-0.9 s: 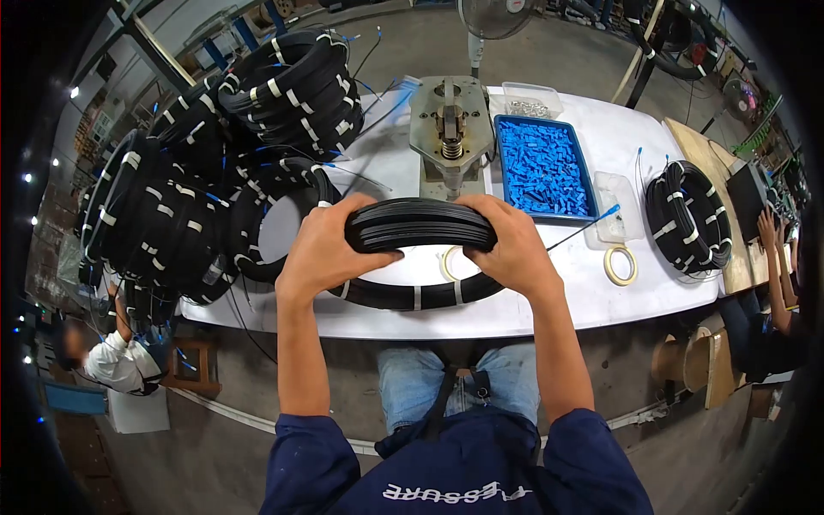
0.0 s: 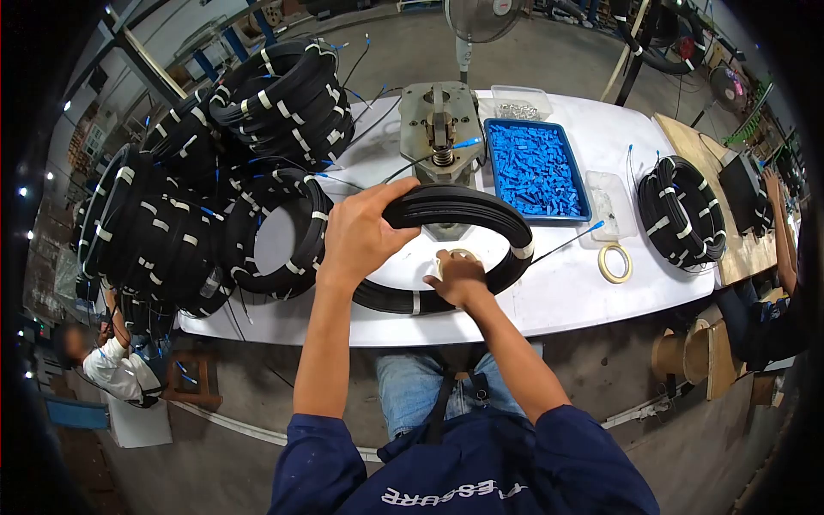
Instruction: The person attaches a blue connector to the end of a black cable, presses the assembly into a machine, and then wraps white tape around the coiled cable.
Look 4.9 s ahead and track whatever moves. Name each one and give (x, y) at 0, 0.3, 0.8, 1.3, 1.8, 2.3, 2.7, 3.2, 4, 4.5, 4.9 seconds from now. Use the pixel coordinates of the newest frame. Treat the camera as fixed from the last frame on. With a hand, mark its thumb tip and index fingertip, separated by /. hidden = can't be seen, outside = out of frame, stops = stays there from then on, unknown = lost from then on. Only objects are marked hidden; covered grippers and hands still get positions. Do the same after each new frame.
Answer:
black cable coil with blue connectors: (435, 250) (438, 251) (443, 247) (439, 253) (444, 254) (443, 253) (442, 255) (435, 268) (414, 260) (413, 270) (407, 258)
roll of white tape: (455, 265) (449, 257) (461, 248) (451, 265) (449, 259) (441, 258) (432, 221) (422, 182) (398, 172) (413, 173) (406, 136)
left hand: (409, 230)/(411, 185) (409, 234)/(411, 188) (422, 223)/(412, 181) (422, 189)/(422, 188) (442, 243)/(436, 180) (441, 230)/(429, 183) (438, 228)/(415, 192) (440, 251)/(416, 205) (418, 243)/(417, 193) (423, 253)/(422, 204) (415, 228)/(381, 176)
right hand: (432, 282)/(445, 260) (430, 272)/(436, 254) (456, 239)/(489, 238) (447, 237)/(474, 254) (457, 236)/(473, 260) (443, 251)/(461, 271) (431, 239)/(448, 258) (424, 231)/(433, 213) (475, 221)/(473, 226) (400, 174)/(396, 173) (398, 119)/(415, 110)

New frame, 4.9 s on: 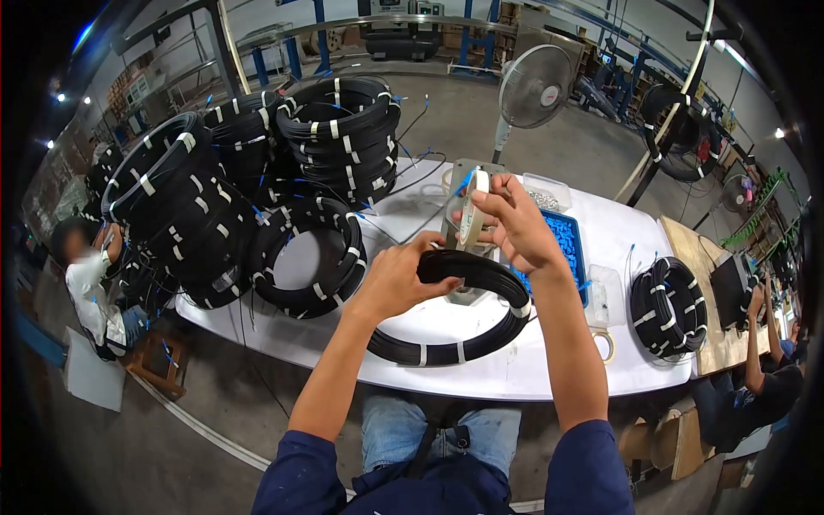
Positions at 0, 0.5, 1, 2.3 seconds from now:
roll of white tape: (472, 210) (480, 228) (472, 307) (481, 312)
left hand: (459, 284)/(439, 235) (465, 274)/(453, 241) (455, 259)/(457, 234) (457, 253)/(460, 231)
right hand: (472, 196)/(482, 191) (483, 210)/(473, 190) (465, 328)/(470, 265) (494, 319)/(484, 269)

